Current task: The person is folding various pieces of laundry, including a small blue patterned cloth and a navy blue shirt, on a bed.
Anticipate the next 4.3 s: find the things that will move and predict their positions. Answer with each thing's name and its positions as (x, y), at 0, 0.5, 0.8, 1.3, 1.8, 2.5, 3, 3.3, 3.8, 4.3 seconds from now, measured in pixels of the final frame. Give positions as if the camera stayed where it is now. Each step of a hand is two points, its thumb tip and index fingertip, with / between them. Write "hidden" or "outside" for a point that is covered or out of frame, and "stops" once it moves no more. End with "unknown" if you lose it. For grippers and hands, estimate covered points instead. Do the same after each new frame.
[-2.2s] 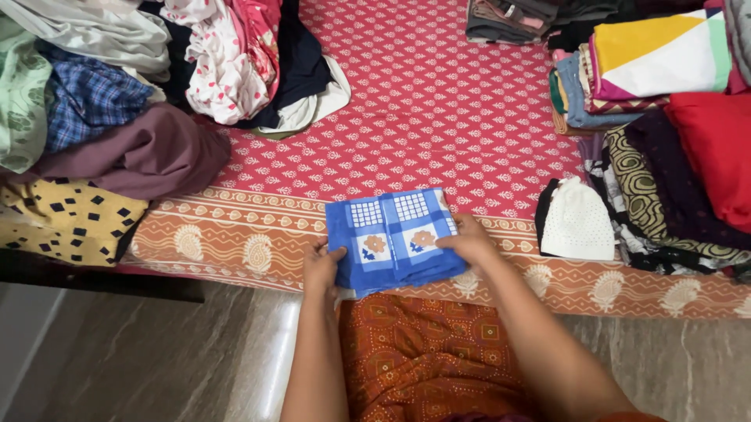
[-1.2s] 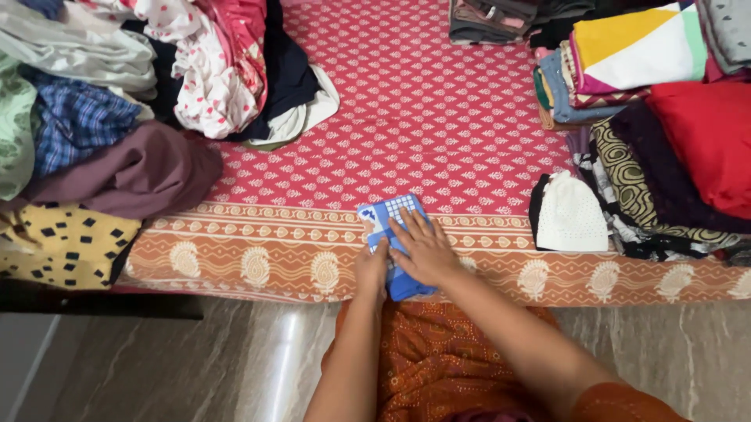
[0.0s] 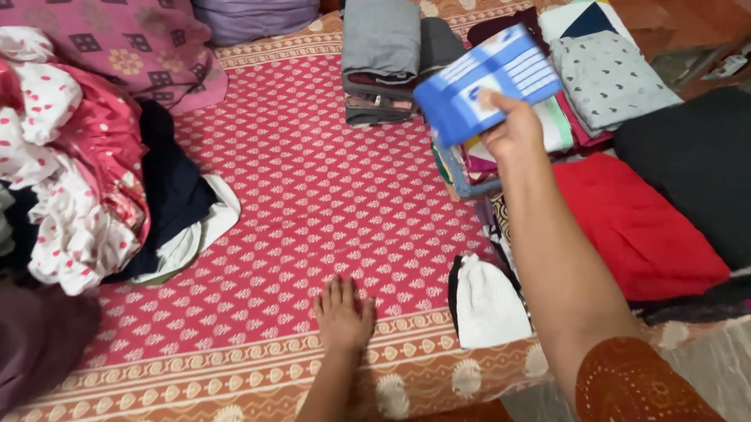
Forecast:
blue patterned cloth: (486, 84) (523, 117) (525, 119) (536, 133) (513, 115) stops
navy blue shirt: (170, 188) (170, 188) (170, 188) (170, 188) (170, 188) (178, 165) (153, 163) (84, 202) (346, 358) (337, 348)
pink and white floral dotted garment: (73, 158) (73, 158) (73, 158) (73, 158) (73, 158) (73, 158) (73, 158) (15, 147) (228, 297) (208, 276)
left hand: (367, 294)/(343, 274) (371, 296)/(343, 272) (375, 296)/(348, 273) (381, 298)/(355, 277) (340, 283)/(327, 255) (216, 221)/(181, 193) (186, 211)/(159, 201) (116, 225)/(116, 224) outside/(394, 398) (264, 327)/(187, 292)
right hand: (489, 98)/(486, 87) (528, 127)/(549, 125) (505, 118)/(554, 89) (501, 128)/(547, 114) (370, 275)/(379, 248) (357, 266)/(370, 239) (359, 265)/(371, 239) (363, 280)/(376, 250) (370, 311)/(367, 315) (358, 325)/(363, 321)

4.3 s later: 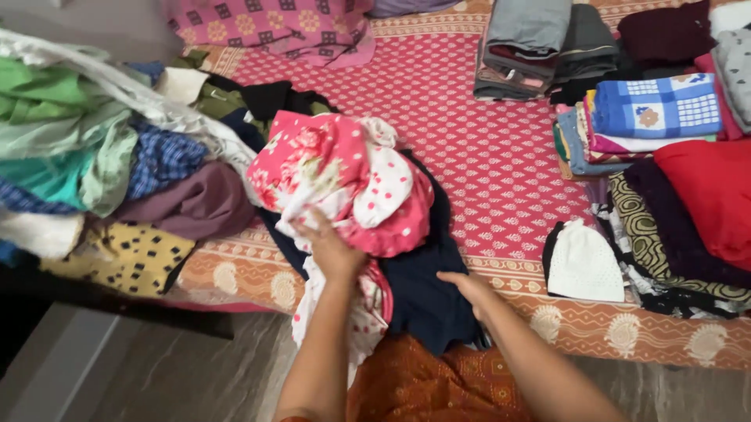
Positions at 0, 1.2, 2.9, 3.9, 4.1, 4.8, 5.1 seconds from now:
navy blue shirt: (422, 281) (358, 229) (425, 175) (418, 200) (421, 201) (414, 161) (414, 161)
pink and white floral dotted garment: (340, 193) (259, 80) stops
off-white garment: (153, 105) (153, 105) (153, 105) (275, 181) (277, 179) (152, 81) (206, 107)
grey-teal garment with maroon stripes: (481, 340) (481, 340) (481, 340) (481, 340) (467, 321) (230, 118) (232, 157)
left hand: (365, 250)/(318, 205) (430, 312)/(405, 276) (347, 226)/(348, 211) (309, 204)/(309, 222) (317, 205)/(324, 225) (275, 167)/(277, 174) (326, 201)/(319, 209)
right hand: (438, 274)/(440, 276) (474, 231)/(452, 232) (417, 80)/(406, 73) (456, 252)/(464, 233) (457, 250)/(465, 233) (454, 247)/(470, 227) (452, 245)/(484, 230)

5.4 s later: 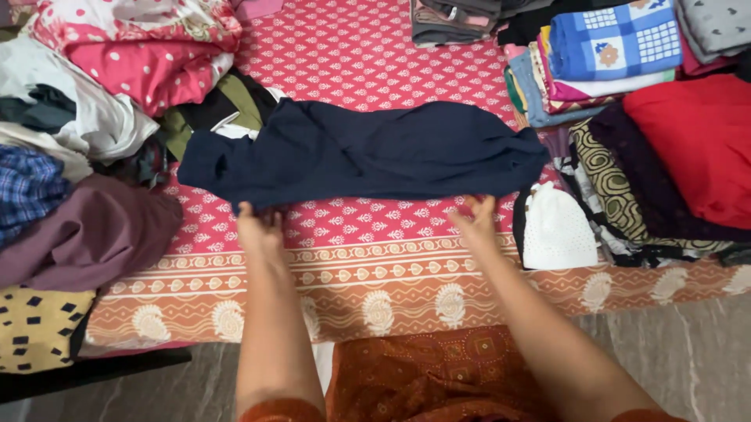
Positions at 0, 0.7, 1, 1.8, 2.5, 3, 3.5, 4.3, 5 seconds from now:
navy blue shirt: (370, 150) (360, 251) (366, 257) (396, 232) (387, 219) (358, 233) (344, 237) (337, 229) (337, 229)
bunch of white and black knit caps: (556, 227) (556, 227) (556, 227) (556, 227) (556, 227) (556, 227) (549, 229) (698, 98) outside
left hand: (242, 204)/(253, 197) (219, 324)/(185, 343) (332, 294)/(315, 272) (234, 271)/(222, 260) (174, 113)/(60, 51) (383, 240)/(354, 209) (428, 293)/(386, 244) stops
right hand: (451, 208)/(476, 187) (489, 252)/(480, 234) (491, 253)/(497, 220) (593, 203)/(646, 124) (568, 55)/outside (512, 195)/(523, 174) (499, 241)/(537, 192) (692, 103)/(709, 59) (690, 110)/outside

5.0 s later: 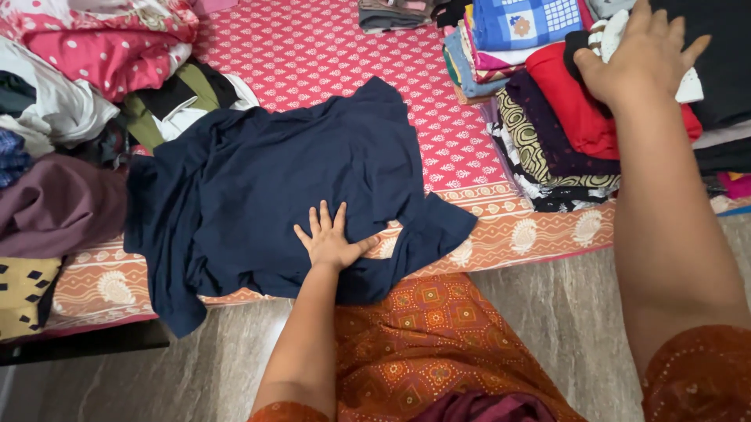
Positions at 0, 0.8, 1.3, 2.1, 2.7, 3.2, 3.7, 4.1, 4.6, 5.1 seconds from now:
navy blue shirt: (293, 188) (283, 183) (289, 195) (308, 196) (379, 161) (347, 159) (344, 164) (338, 166) (343, 165) (355, 163)
bunch of white and black knit caps: (640, 64) (586, 61) (586, 61) (586, 61) (586, 61) (586, 61) (586, 61) (586, 61) hidden hidden
left hand: (378, 242)/(341, 202) (346, 233)/(337, 223) (353, 262)/(354, 258) (348, 99)/(344, 98) (401, 86)/(400, 67) (342, 193)/(335, 179) (314, 279)/(300, 260) (291, 279)/(291, 267) (263, 274)/(257, 264) (207, 226)/(200, 226)
right hand: (579, 59)/outside (428, 259)/(427, 240) (411, 211)/(408, 203) (436, 227)/(431, 215) (498, 221)/(500, 189) (495, 217)/(501, 196) (469, 239)/(459, 213) (449, 260)/(434, 243) (434, 224)/(438, 215) (419, 186)/(427, 168)

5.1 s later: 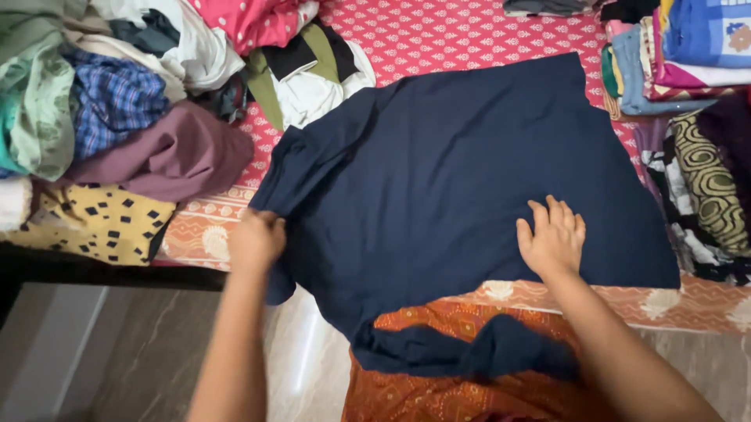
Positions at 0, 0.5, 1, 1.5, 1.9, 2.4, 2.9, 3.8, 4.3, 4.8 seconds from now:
navy blue shirt: (452, 182) (459, 191) (451, 201) (424, 186) (435, 186) (440, 179) (424, 185) (427, 195) (444, 195) (440, 184)
left hand: (280, 221)/(273, 218) (255, 38)/(257, 36) (315, 124)/(293, 119) (260, 7)/(259, 3) (297, 53)/(289, 23) (297, 54)/(281, 17) (365, 124)/(346, 89) (257, 177)/(244, 173) (253, 191)/(242, 192) (270, 221)/(238, 211)
right hand: (520, 221)/(535, 201) (519, 231)/(532, 210) (520, 194)/(529, 192) (553, 85)/(556, 66) (571, 78)/(567, 59) (607, 60)/(605, 52) (470, 154)/(474, 118) (556, 183)/(585, 164) (541, 201)/(570, 175) (555, 216)/(573, 193)

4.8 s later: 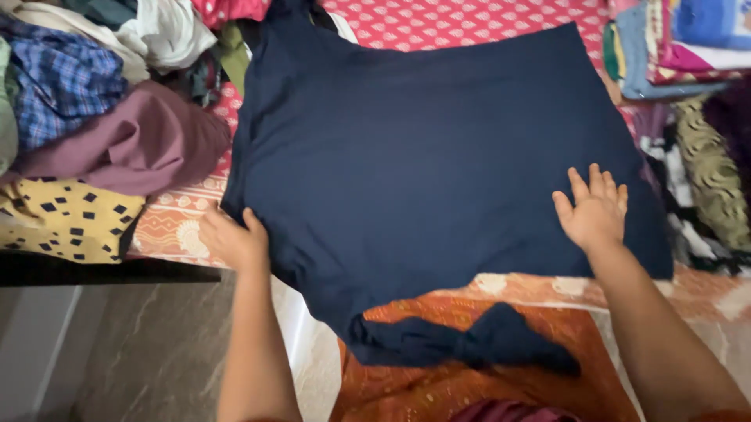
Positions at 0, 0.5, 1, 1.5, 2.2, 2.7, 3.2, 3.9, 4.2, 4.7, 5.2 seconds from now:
navy blue shirt: (434, 164) (410, 155) (419, 152) (419, 130) (417, 115) (420, 113) (417, 108) (416, 122) (412, 121) (411, 116) (419, 116)
left hand: (250, 212)/(214, 203) (295, 278)/(303, 270) (291, 295)/(296, 279) (252, 130)/(245, 125) (233, 185)/(219, 180) (232, 168)/(228, 179) (233, 175)/(230, 181) (251, 153)/(238, 165) (237, 156)/(231, 159) (244, 175)/(232, 175) (254, 179)/(259, 157)
right hand: (556, 194)/(575, 168) (607, 238)/(647, 232) (629, 211)/(630, 214) (667, 90)/(643, 91) (443, 250)/(457, 226) (430, 281)/(441, 265) (463, 102)/(457, 100) (577, 120)/(570, 95) (585, 116)/(579, 100) (599, 122)/(606, 98) (609, 132)/(623, 112)

